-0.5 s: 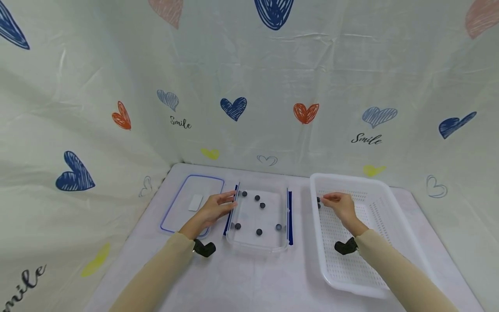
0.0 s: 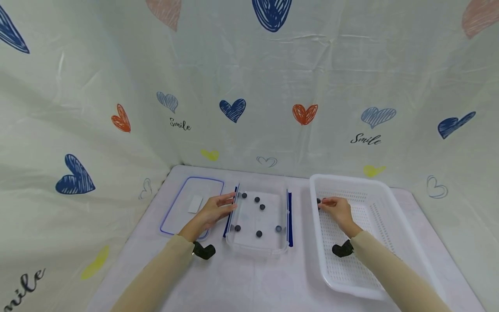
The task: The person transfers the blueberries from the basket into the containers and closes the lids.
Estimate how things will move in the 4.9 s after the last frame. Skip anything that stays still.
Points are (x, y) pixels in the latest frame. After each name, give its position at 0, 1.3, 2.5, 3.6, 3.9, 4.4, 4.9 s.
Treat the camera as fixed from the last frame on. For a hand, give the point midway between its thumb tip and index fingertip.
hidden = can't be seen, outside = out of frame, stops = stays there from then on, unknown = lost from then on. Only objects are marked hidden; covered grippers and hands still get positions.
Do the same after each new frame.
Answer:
blueberry: hidden hidden (323, 194) (301, 192) (292, 197) (282, 200) (274, 204)
right hand: (320, 206) (319, 211) (324, 196) (301, 195) (293, 199) (282, 203) (273, 207)

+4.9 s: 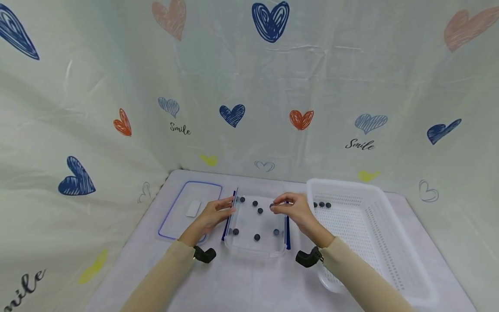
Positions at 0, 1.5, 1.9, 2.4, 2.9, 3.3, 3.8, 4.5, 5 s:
blueberry: (272, 206) (252, 198) stops
right hand: (271, 208) (281, 199) (291, 194) (303, 192) (315, 193) (324, 195) (329, 197) (331, 204) (329, 206)

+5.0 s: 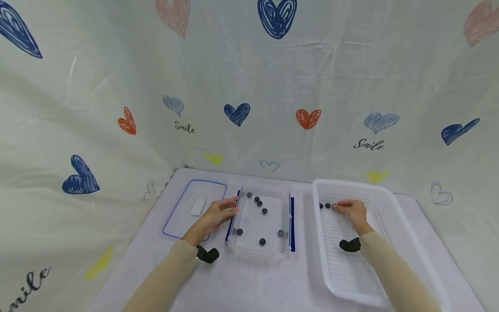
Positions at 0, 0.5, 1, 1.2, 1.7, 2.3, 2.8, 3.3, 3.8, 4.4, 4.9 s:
blueberry: (334, 206) (334, 206) (334, 206) (334, 205) (337, 204) (339, 198) (337, 197) (331, 196) (319, 194) (302, 198) (288, 203)
right hand: (335, 208) (334, 208) (335, 208) (335, 207) (337, 206) (340, 200) (337, 198) (332, 197) (318, 196) (301, 201) (288, 205)

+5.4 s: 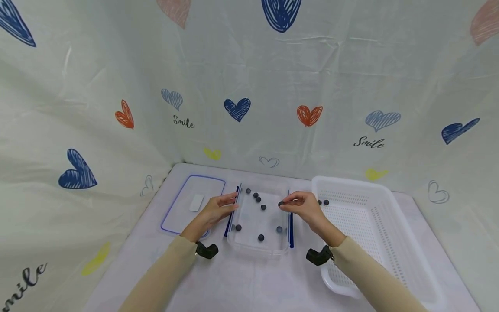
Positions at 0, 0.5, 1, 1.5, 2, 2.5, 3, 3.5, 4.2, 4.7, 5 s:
blueberry: (281, 205) (277, 211) (267, 231) stops
right hand: (281, 206) (279, 208) (289, 202) (309, 193) (325, 193) (330, 197) (330, 201) (328, 204) stops

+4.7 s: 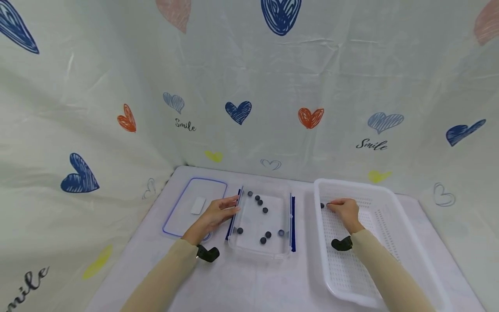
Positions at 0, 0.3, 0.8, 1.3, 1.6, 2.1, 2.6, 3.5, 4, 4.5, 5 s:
blueberry: (328, 205) (329, 205) (332, 203) (331, 196) (328, 194) (321, 192) (312, 190) (292, 194) (285, 199) (280, 206) (274, 231)
right hand: (328, 207) (329, 207) (331, 204) (331, 198) (329, 196) (323, 193) (313, 191) (292, 194) (285, 200) (280, 206) (279, 206)

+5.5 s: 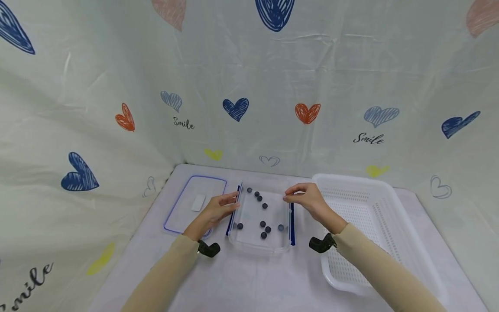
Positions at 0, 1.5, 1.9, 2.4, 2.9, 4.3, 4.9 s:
right hand: (283, 198) (311, 185) (317, 185) (324, 187) (324, 192) (321, 201) (320, 202)

